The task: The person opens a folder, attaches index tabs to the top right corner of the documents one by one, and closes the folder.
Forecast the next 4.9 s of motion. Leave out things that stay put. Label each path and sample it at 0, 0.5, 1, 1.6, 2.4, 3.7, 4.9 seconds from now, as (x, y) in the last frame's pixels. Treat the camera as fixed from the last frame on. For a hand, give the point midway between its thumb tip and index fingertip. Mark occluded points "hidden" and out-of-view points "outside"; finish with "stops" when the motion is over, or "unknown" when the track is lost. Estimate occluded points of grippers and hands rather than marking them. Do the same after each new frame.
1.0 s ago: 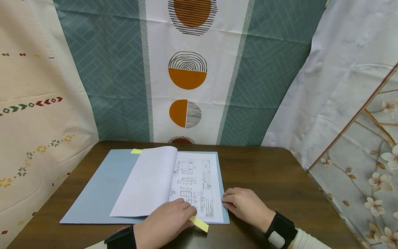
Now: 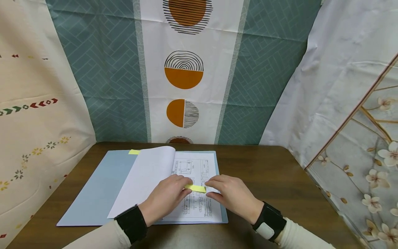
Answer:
yellow sticky tab pad: (195, 188) (195, 190) (196, 191) (195, 192) (199, 199) (195, 212) (196, 237)
left hand: (190, 191) (191, 192) (192, 194) (192, 196) (193, 203) (190, 216) (188, 241)

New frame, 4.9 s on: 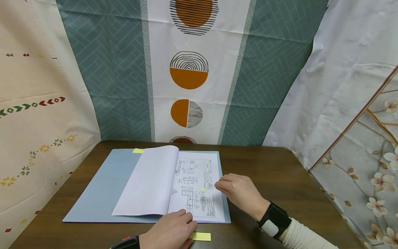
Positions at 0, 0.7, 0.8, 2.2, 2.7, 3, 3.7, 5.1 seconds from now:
single yellow index tab: (206, 189) (208, 185) (209, 184) (213, 158) stops
left hand: (191, 239) (191, 204) (188, 198) (185, 193) (185, 192) (185, 192) (185, 192) (206, 172)
right hand: (216, 190) (216, 188) (216, 187) (219, 156) (219, 154) (219, 154) (219, 157) (218, 161)

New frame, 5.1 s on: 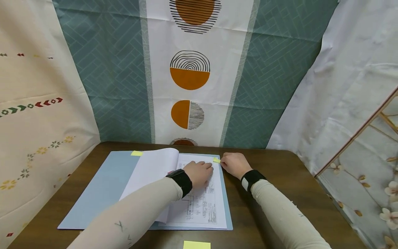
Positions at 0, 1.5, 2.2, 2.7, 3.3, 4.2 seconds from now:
left hand: (207, 176) (216, 167) (212, 166) (212, 166) (209, 164) (175, 180)
right hand: (220, 165) (220, 164) (220, 164) (220, 164) (221, 162) (226, 191)

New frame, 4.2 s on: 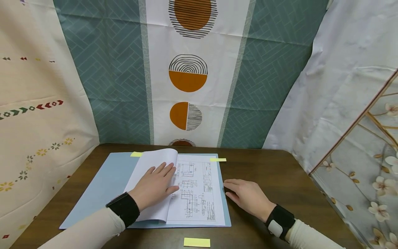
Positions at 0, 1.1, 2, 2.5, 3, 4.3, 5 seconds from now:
light blue folder with documents: (157, 187) (157, 187) (157, 187) (158, 189) (159, 187) (177, 187) (193, 183)
left hand: (174, 179) (124, 189) (91, 196) (88, 199) (88, 188) (144, 156) (175, 185)
right hand: (224, 190) (223, 214) (223, 220) stops

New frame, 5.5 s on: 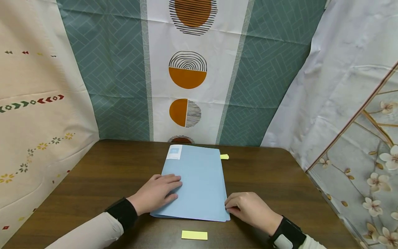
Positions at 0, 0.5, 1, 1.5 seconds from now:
right hand: (225, 211) (218, 206) (219, 197) (219, 199)

